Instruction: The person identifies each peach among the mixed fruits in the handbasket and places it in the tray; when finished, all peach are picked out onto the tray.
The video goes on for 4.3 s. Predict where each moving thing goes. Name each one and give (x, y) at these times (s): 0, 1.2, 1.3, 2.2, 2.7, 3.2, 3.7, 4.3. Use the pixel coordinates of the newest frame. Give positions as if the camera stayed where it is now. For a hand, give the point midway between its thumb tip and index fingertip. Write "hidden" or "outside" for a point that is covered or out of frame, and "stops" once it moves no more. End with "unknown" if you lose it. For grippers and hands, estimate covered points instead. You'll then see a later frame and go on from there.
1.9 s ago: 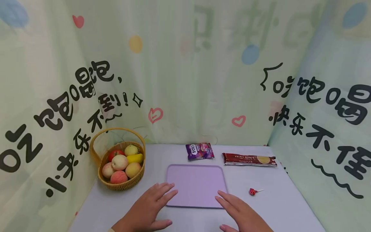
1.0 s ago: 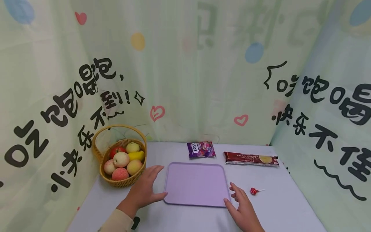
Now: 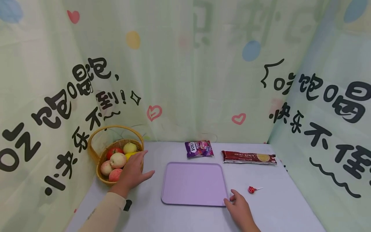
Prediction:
cream and pink peach: (118, 160) (122, 159) (123, 159) (119, 159) (120, 158) (123, 157) (129, 160) (133, 162)
left hand: (157, 160) (138, 153) (136, 153) (128, 156) (129, 157) (131, 156) (137, 157) (140, 160)

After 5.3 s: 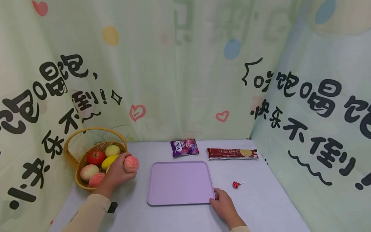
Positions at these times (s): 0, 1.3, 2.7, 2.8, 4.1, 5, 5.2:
cream and pink peach: (130, 164) (155, 169) (158, 170) stops
left hand: (140, 163) (164, 167) (166, 167) (166, 167) (141, 162) (125, 158) (125, 160)

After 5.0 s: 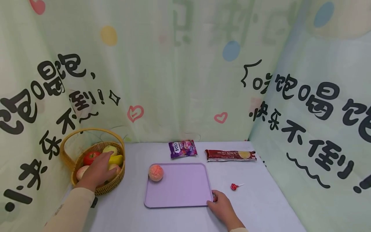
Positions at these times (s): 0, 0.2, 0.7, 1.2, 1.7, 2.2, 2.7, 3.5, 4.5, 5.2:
yellow peach with pink blush: (114, 170) (114, 170) (113, 170) (114, 171) (113, 171) (112, 168) (111, 163) (113, 163) (130, 158) (150, 158)
left hand: (123, 159) (122, 161) (121, 166) (122, 168) (122, 170) (121, 167) (119, 160) (122, 161) (140, 157) (159, 157)

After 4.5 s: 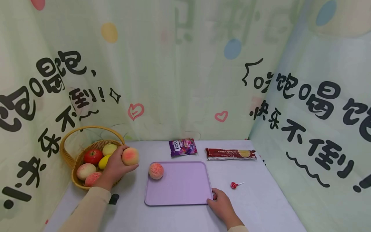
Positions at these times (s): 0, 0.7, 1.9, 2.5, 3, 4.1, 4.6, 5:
yellow peach with pink blush: (130, 157) (150, 157) (171, 162) (179, 167) (180, 169) stops
left hand: (140, 155) (159, 156) (179, 161) (186, 165) (186, 168) (188, 168) (188, 166) (182, 165)

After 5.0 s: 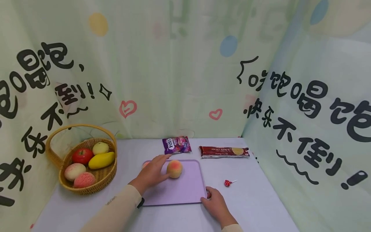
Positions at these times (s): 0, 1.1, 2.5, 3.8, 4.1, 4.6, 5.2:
rosy pink peach: (85, 180) (85, 180) hidden (87, 178) (87, 177) (89, 177) (90, 173)
left hand: (176, 164) (143, 165) (110, 168) (98, 174) (98, 175) (101, 176) (102, 170)

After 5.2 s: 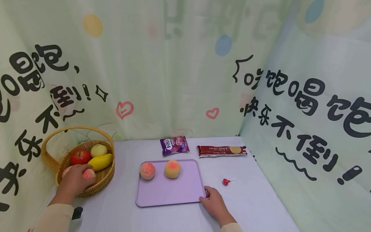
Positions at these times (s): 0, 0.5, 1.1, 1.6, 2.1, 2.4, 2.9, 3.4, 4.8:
rosy pink peach: (88, 175) (88, 170) (93, 168) (99, 166) (108, 170) (115, 172) (123, 176) (132, 183) (146, 191)
left hand: (100, 172) (100, 168) (105, 165) (110, 165) (120, 166) (125, 169) (134, 174) (141, 179) (154, 189)

